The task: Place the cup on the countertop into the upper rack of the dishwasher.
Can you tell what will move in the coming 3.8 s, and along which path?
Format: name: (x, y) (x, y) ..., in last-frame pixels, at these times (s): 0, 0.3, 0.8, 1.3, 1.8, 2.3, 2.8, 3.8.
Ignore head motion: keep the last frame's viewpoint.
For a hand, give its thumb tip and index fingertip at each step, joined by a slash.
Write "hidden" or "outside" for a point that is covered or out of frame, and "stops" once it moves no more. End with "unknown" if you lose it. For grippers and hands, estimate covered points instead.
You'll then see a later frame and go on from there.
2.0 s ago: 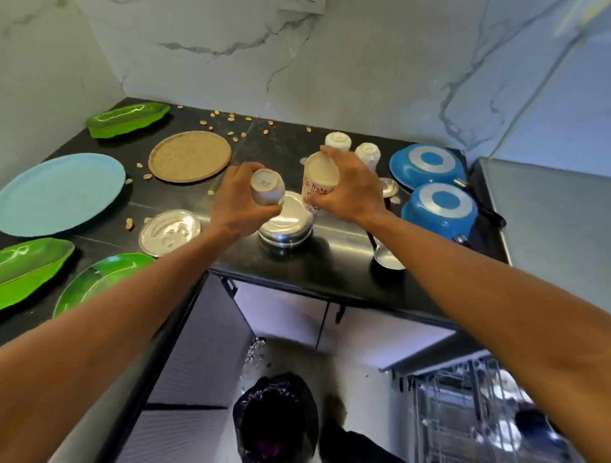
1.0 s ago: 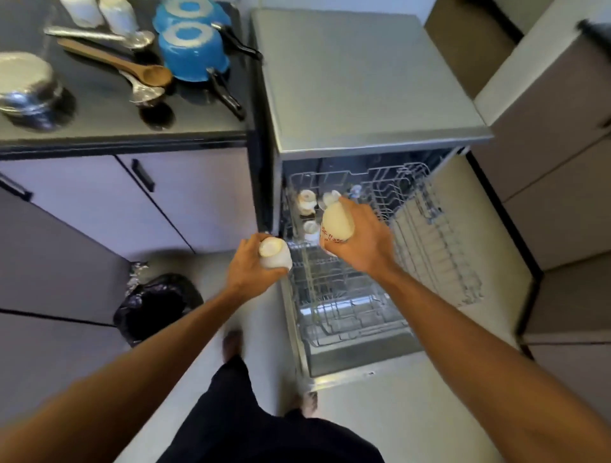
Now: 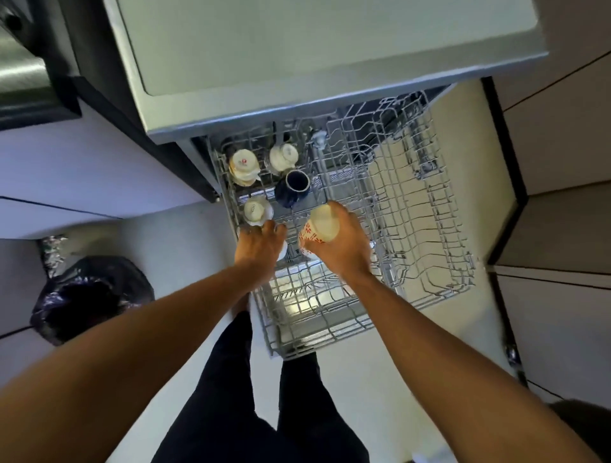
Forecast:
small white cup: (280, 249) (276, 247) (274, 247) (267, 247) stops
red-patterned white mug: (319, 229) (319, 221) (303, 222) (300, 221) (298, 226) (306, 229) (297, 239) (297, 239)
left hand: (266, 265)/(277, 227) (269, 262)/(272, 225) (275, 258)/(270, 235) (255, 256)/(239, 243) (257, 258)/(243, 243) (257, 258)/(240, 244) (184, 307)/(187, 299) outside
right hand: (303, 242)/(332, 200) (305, 237)/(328, 194) (294, 241)/(309, 198) (296, 241)/(305, 200) (294, 244)/(308, 203) (300, 242)/(323, 198) (295, 238)/(295, 236) outside

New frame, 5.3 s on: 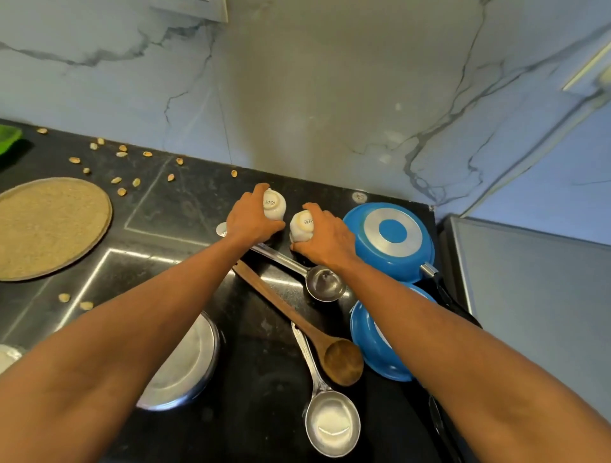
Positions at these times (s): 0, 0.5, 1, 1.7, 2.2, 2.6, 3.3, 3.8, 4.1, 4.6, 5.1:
small white cup: (273, 204) (260, 212) (308, 336) outside outside outside outside outside outside outside outside
small white cup: (303, 226) (314, 228) (389, 333) outside outside outside outside outside outside outside outside
left hand: (285, 225)/(268, 187) (277, 228)/(259, 190) (321, 345)/(305, 289) outside outside outside outside outside outside outside outside
right hand: (291, 247)/(307, 207) (300, 243)/(319, 209) (359, 337)/(382, 293) outside outside outside outside outside outside outside outside

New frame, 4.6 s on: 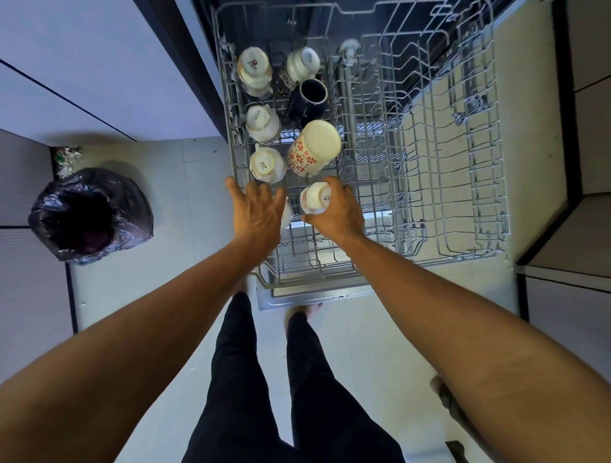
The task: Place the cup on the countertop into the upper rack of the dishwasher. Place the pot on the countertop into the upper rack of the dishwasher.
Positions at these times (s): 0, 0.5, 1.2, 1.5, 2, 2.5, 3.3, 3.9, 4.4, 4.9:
left hand: (276, 233)/(278, 185) (271, 230)/(269, 206) outside outside outside outside outside outside outside outside/(7, 183)
right hand: (300, 219)/(326, 181) (328, 206)/(346, 199) (178, 164)/(194, 177) outside outside outside outside outside outside (9, 65)/outside

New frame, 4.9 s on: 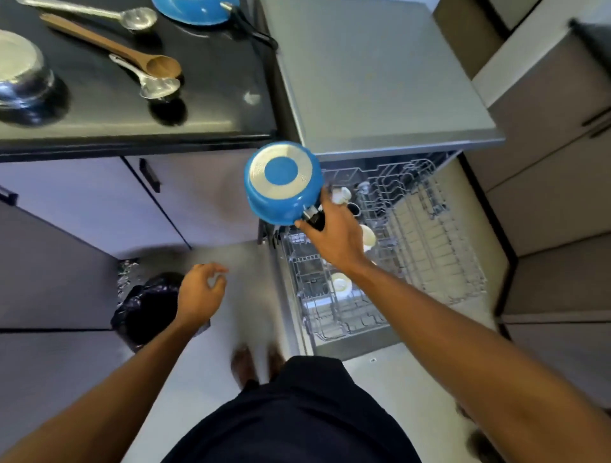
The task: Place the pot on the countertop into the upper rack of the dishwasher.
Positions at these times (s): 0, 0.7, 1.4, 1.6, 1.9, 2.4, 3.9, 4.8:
blue saucepan: (283, 182) (427, 253) (413, 258) (408, 260) (406, 261) (401, 266) stops
left hand: (220, 280)/(227, 274) (366, 320)/(368, 316) (429, 322)/(412, 314) (430, 320)/(412, 316) (429, 314)/(412, 318) (429, 311)/(412, 316) (193, 277)/(201, 272) (122, 90)/(105, 86)
right hand: (296, 219)/(315, 188) (435, 281)/(448, 258) (431, 277)/(432, 252) (426, 278)/(428, 251) (425, 280)/(426, 252) (430, 287)/(424, 262) (274, 245)/(267, 242) (224, 29)/(234, 3)

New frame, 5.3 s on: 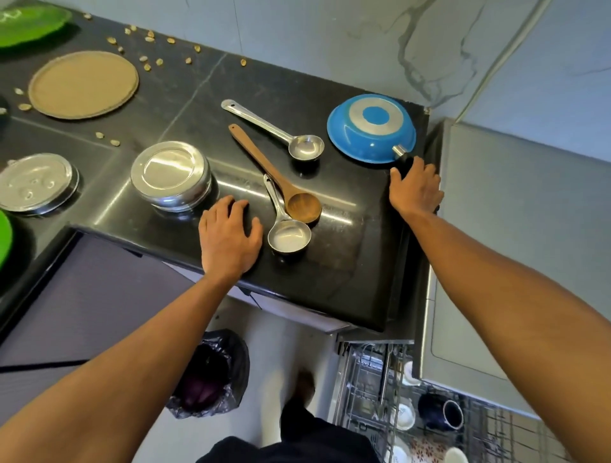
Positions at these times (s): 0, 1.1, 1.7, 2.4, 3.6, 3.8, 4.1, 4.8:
blue frying pan: (371, 127) (407, 224) outside (529, 439) (488, 430) (487, 428) (490, 431) (501, 442)
left hand: (256, 218)/(244, 203) (239, 361)/(246, 343) outside outside/(388, 454) outside/(382, 447) outside/(383, 448) outside/(384, 447) outside
right hand: (396, 170)/(417, 160) (426, 347)/(441, 337) outside outside outside outside outside outside

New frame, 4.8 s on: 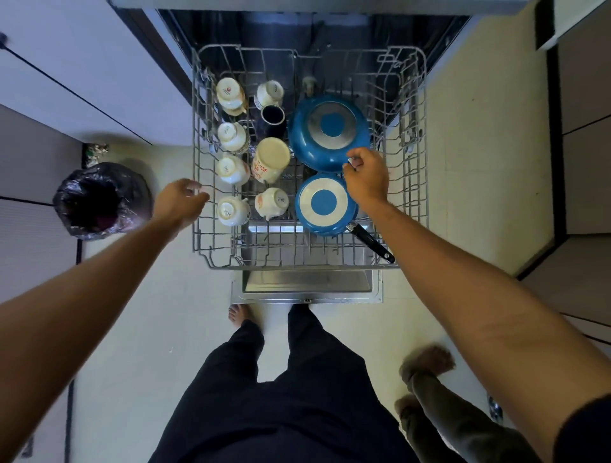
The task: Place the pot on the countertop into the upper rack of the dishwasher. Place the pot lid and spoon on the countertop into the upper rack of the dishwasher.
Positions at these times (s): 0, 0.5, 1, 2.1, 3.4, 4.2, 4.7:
round steel lid: hidden hidden outside outside outside (85, 209) (152, 210)
round steel container: hidden hidden outside outside outside (198, 203) (235, 243)
left hand: (205, 193)/(200, 186) (100, 224)/(112, 221) outside outside outside (104, 242)/(108, 177) (169, 233)/(170, 171)
right hand: (347, 166)/(348, 157) (195, 179)/(190, 179) outside outside outside (154, 218)/(206, 165) (186, 243)/(233, 227)

